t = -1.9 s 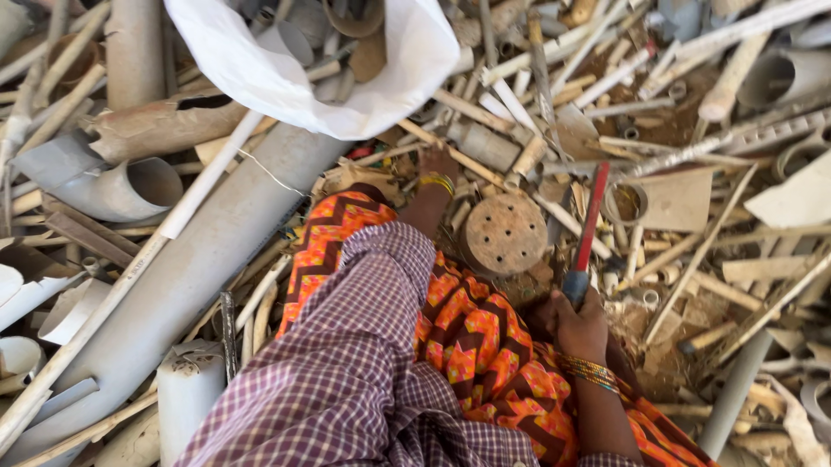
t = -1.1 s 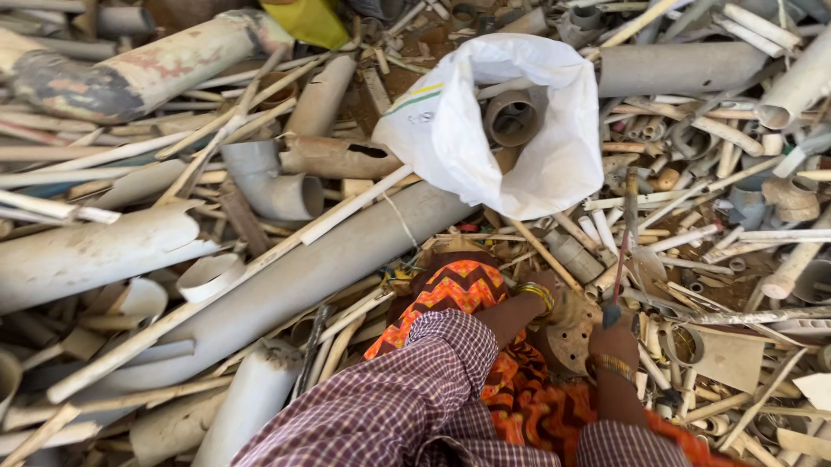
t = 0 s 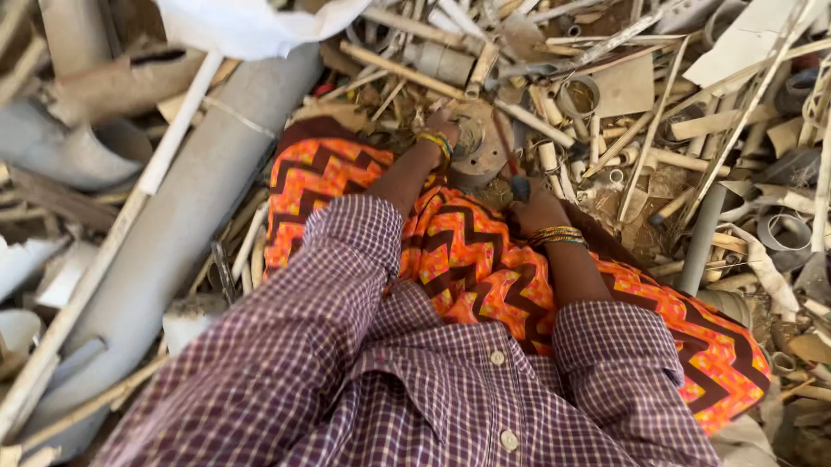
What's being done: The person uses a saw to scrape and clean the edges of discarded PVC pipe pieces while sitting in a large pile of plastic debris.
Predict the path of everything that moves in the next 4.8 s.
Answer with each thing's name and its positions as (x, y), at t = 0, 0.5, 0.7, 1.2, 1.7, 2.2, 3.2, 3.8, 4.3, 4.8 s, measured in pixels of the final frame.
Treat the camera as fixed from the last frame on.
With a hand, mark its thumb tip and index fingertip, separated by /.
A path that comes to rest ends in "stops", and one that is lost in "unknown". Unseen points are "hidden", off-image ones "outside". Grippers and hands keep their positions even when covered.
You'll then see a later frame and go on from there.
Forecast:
red saw blade with blue handle: (509, 156) (496, 168) (488, 172) (496, 164) (494, 167) (488, 167) (495, 163) (473, 165) stops
left hand: (452, 131)/(449, 119) (447, 139)/(445, 110) (451, 138)/(446, 115) (455, 142)/(443, 117) (455, 141)/(445, 116) (454, 159)/(444, 114) (451, 160)/(439, 107) (461, 157)/(433, 114) (456, 160)/(435, 113) (453, 160)/(434, 114)
right hand: (513, 203)/(528, 179) (503, 215)/(518, 189) (500, 221)/(511, 189) (506, 217)/(516, 192) (508, 218)/(516, 191) (498, 216)/(512, 187) (503, 210)/(514, 181) (493, 211)/(501, 177) (496, 207)/(504, 173) (495, 212)/(498, 177)

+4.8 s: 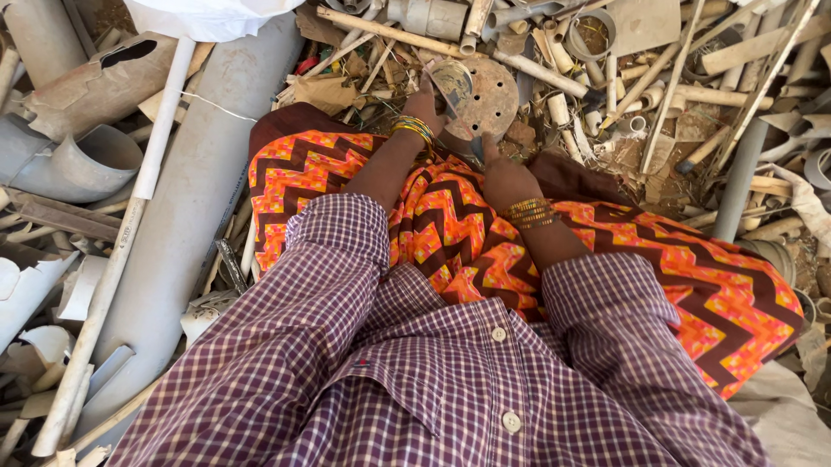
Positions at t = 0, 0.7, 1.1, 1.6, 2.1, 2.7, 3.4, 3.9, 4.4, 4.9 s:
red saw blade with blue handle: (460, 119) (464, 126) (481, 121) (478, 126) (473, 123) (475, 123) (480, 126) (475, 133) (486, 128) (483, 137)
dirty grey PVC pipe fitting: (448, 86) (450, 84) (444, 89) (446, 101) (443, 102) (441, 101) (448, 103) (441, 101) (446, 99) (452, 107)
left hand: (445, 122)/(418, 73) (447, 122)/(422, 67) (450, 112)/(414, 68) (450, 109)/(414, 78) (447, 121)/(414, 68) (451, 122)/(407, 82) (438, 81)/(413, 85) (435, 83)/(398, 97) (411, 76)/(430, 110) (445, 145)/(425, 76)
right hand: (492, 174)/(492, 135) (486, 170)/(494, 132) (492, 168)/(501, 136) (496, 178)/(503, 141) (483, 178)/(497, 153) (482, 176)/(495, 147) (489, 174)/(500, 151) (485, 175)/(492, 145) (485, 170)/(502, 140) (488, 173)/(500, 146)

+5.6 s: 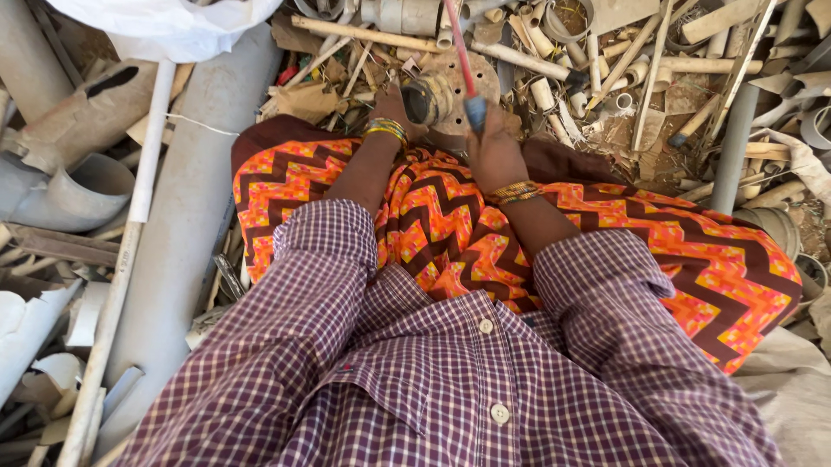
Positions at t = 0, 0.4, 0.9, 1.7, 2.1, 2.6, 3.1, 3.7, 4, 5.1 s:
red saw blade with blue handle: (469, 80) (454, 114) (443, 106) (445, 58) (463, 49) (456, 109) (441, 72) (453, 105) (447, 106) (447, 69)
left hand: (424, 133)/(389, 83) (421, 134)/(382, 83) (420, 134)/(381, 82) (419, 134)/(378, 83) (420, 116)/(375, 82) (422, 111)/(378, 83) (423, 118)/(377, 88) (420, 113)/(376, 91) (418, 106)/(378, 100) (422, 116)/(379, 94)
right hand: (469, 142)/(490, 114) (463, 155)/(480, 134) (465, 143)/(480, 125) (468, 131)/(482, 117) (472, 124)/(489, 113) (470, 138)/(486, 124) (463, 129)/(480, 119) (470, 142)/(485, 134) (471, 148)/(487, 135) (468, 131)/(486, 121)

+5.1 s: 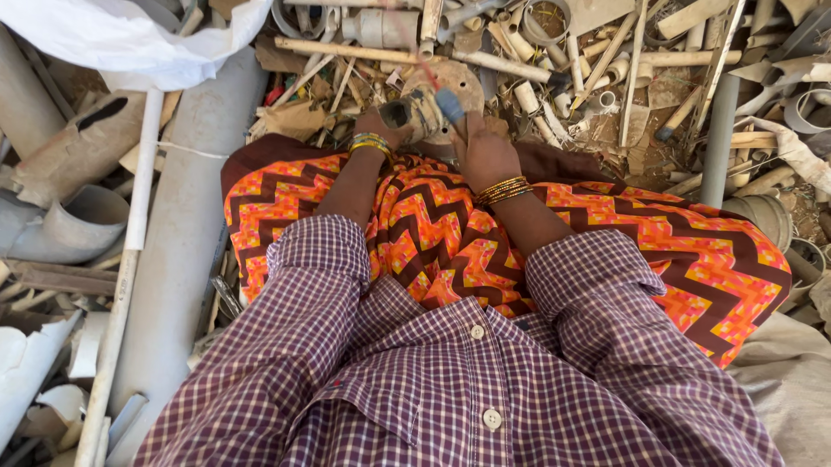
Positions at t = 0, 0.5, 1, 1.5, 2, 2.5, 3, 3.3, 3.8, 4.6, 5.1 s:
red saw blade with blue handle: (436, 86) (443, 115) (447, 85) (423, 124) (416, 129) (392, 110) (411, 139) (415, 129) (449, 84) (462, 116) (454, 108)
dirty grey PVC pipe fitting: (409, 114) (409, 114) (412, 117) (383, 114) (379, 129) (374, 136) (375, 132) (368, 117) (419, 105) (427, 110) (432, 108)
left hand: (414, 130)/(372, 109) (416, 131)/(370, 109) (416, 131)/(372, 115) (387, 135)/(357, 118) (372, 127)/(328, 136) (368, 130)/(330, 146) (369, 129)/(332, 150) (377, 109)/(347, 120) (406, 105)/(376, 116) (418, 108)/(387, 120) (428, 116)/(393, 115)
right hand: (459, 144)/(476, 134) (461, 150)/(475, 143) (467, 139)/(486, 129) (443, 146)/(447, 146) (432, 164)/(435, 149) (428, 165)/(431, 146) (428, 167)/(431, 152) (434, 159)/(443, 146) (472, 151)/(487, 137) (480, 154)/(497, 147) (478, 154)/(494, 141)

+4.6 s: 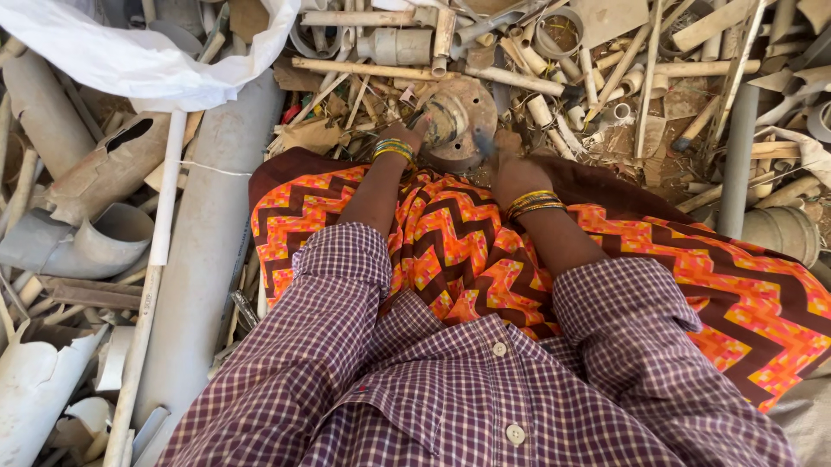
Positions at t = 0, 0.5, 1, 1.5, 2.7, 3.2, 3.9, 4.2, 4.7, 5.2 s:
red saw blade with blue handle: (473, 127) (465, 119) (479, 102) (466, 124) (472, 109) (458, 118) (460, 117) (462, 111) (461, 135) (473, 107)
left hand: (430, 118)/(399, 130) (439, 126)/(405, 125) (436, 123)/(406, 133) (429, 128)/(407, 138) (419, 120)/(419, 135) (417, 115)/(416, 129) (420, 114)/(422, 126) (423, 114)/(427, 120) (418, 111)/(425, 115) (416, 109)/(422, 115)

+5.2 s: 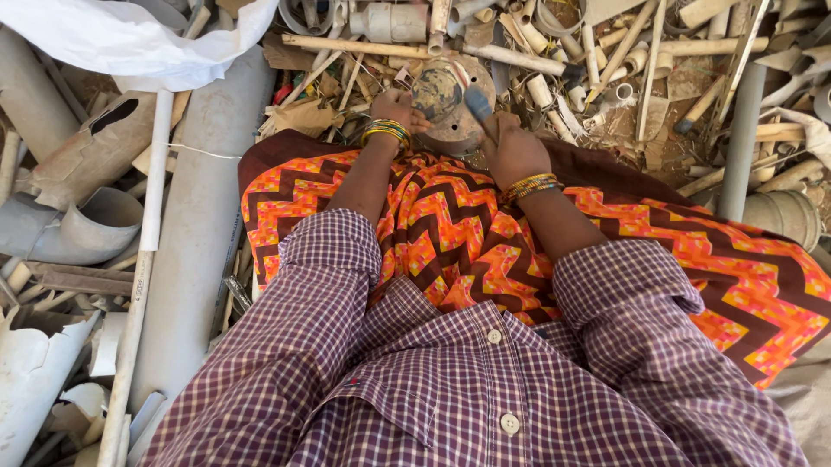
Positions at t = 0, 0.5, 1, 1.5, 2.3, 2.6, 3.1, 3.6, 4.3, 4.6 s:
red saw blade with blue handle: (467, 86) (463, 118) (457, 86) (469, 108) (474, 103) (469, 102) (441, 115) (467, 116) (468, 112) (475, 111)
left hand: (408, 90)/(414, 96) (415, 94)/(415, 103) (415, 96)/(412, 105) (413, 95)/(410, 107) (402, 96)/(400, 100) (402, 92)/(396, 93) (405, 92)/(404, 101) (406, 95)/(406, 101) (424, 104)/(414, 109) (423, 104)/(413, 112)

